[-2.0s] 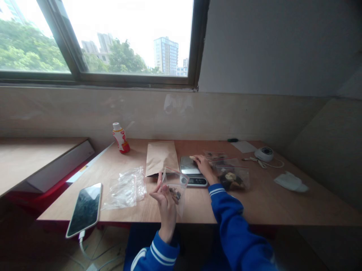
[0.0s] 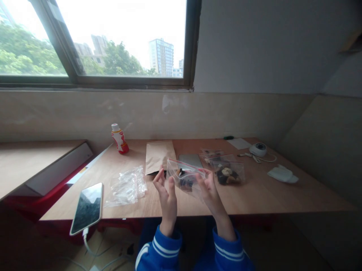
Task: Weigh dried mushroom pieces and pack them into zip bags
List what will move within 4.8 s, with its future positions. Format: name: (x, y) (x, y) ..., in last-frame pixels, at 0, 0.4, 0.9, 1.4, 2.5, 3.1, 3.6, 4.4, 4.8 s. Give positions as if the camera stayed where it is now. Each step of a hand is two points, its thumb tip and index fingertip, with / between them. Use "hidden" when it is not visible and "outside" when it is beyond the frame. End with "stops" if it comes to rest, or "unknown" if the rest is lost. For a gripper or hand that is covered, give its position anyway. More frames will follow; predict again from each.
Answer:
clear zip bag of dried mushrooms: (184, 178) (182, 191) (184, 192) (187, 193) (188, 186) (183, 185) (185, 191) (182, 195) (182, 192)
left hand: (171, 178)/(164, 172) (167, 181)/(168, 181) (160, 178)/(167, 176) (168, 183)/(165, 187) (167, 185)/(168, 185) (165, 181)/(165, 181) (166, 182)/(166, 183) (170, 187)/(169, 188) (168, 184)/(168, 184)
right hand: (197, 174)/(197, 169) (200, 175)/(193, 174) (205, 180)/(202, 178) (210, 178)/(208, 176) (211, 170)/(209, 171) (201, 173)/(198, 173) (202, 173)/(201, 175) (198, 178)/(197, 179) (197, 182)/(191, 180)

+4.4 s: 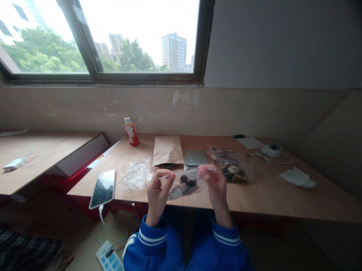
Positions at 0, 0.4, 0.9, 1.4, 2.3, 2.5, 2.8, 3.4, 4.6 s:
clear zip bag of dried mushrooms: (184, 184) (184, 181) (185, 183) (184, 182) (187, 183) (186, 184) (187, 184) (187, 188) (188, 190)
left hand: (174, 175)/(172, 176) (172, 173)/(172, 173) (175, 174)/(176, 174) (173, 173)/(174, 176) (182, 174)/(181, 174) (181, 175)/(182, 175) (182, 177)/(181, 176) (181, 179)/(178, 182) (185, 178)/(186, 177)
right hand: (201, 170)/(200, 171) (200, 173)/(194, 172) (196, 173)/(195, 173) (196, 172)/(195, 173) (192, 171)/(190, 171) (191, 175)/(189, 172) (194, 174)/(192, 175) (195, 174)/(195, 177) (190, 178)/(189, 175)

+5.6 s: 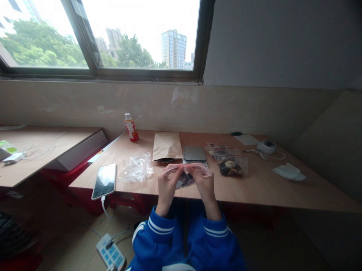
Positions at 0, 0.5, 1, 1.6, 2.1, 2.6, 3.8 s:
clear zip bag of dried mushrooms: (186, 175) (215, 176) (231, 172) stops
brown kraft paper pouch: (167, 147) (167, 147) (167, 147) (172, 152) (174, 155) (173, 154) (171, 150)
handful of dried mushroom slices: hidden hidden hidden hidden hidden (177, 163) (195, 151)
left hand: (183, 167)/(185, 167) (180, 165)/(193, 170) (162, 161)/(165, 151) (164, 148)/(168, 143) (172, 162)/(177, 154) (169, 155)/(175, 150) (166, 147)/(170, 144)
right hand: (188, 166)/(187, 168) (226, 159)/(224, 157) (224, 172)/(235, 167) (169, 170)/(164, 166) (156, 160)/(157, 151) (178, 164)/(170, 164) (198, 155)/(195, 146)

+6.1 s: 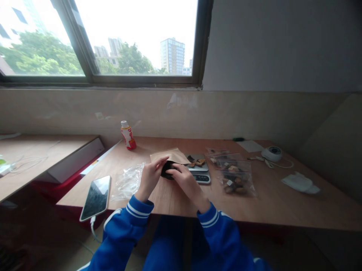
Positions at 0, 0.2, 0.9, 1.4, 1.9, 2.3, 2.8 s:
few dried mushroom slices: hidden (191, 159) (200, 162) stops
left hand: (164, 163)/(168, 157) (161, 162)/(166, 156) (161, 163)/(166, 158) (162, 164)/(166, 158) (164, 165)/(168, 159) (165, 170)/(169, 164) (163, 169)/(167, 163)
right hand: (172, 175)/(164, 172) (195, 163)/(189, 158) (205, 154)/(203, 155) (203, 160)/(206, 156) (182, 176)/(173, 177) (169, 174)/(165, 170) (170, 175)/(165, 176)

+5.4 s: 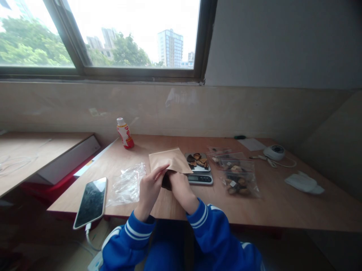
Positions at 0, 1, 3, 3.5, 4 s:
dark dried mushroom piece: hidden hidden hidden (178, 186) (205, 154)
left hand: (165, 171)/(169, 165) (161, 166)/(164, 161) (165, 179)/(169, 172) (164, 173)/(167, 166) (162, 175)/(165, 169)
right hand: (172, 173)/(165, 173) (200, 168)/(199, 164) (169, 183)/(161, 183) (184, 184)/(178, 181) (209, 152)/(206, 152)

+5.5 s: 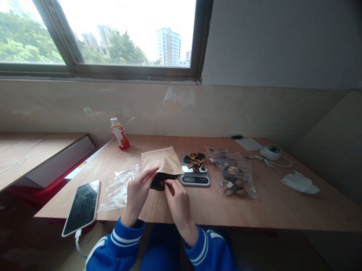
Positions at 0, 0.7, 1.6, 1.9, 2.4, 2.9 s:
brown kraft paper pouch: (161, 165) (157, 165) (159, 164) (161, 160) (159, 153) (159, 153)
small dried mushroom piece: (162, 183) (180, 179) hidden hidden hidden hidden
left hand: (156, 175)/(158, 169) (146, 170)/(147, 165) (150, 172)/(152, 168) (156, 170)/(157, 166) (152, 175)/(155, 171) (149, 181)/(153, 177)
right hand: (167, 186)/(163, 185) (186, 179)/(181, 178) (207, 191)/(203, 191) (200, 172)/(195, 170) (185, 161)/(184, 163) (201, 167)/(197, 166)

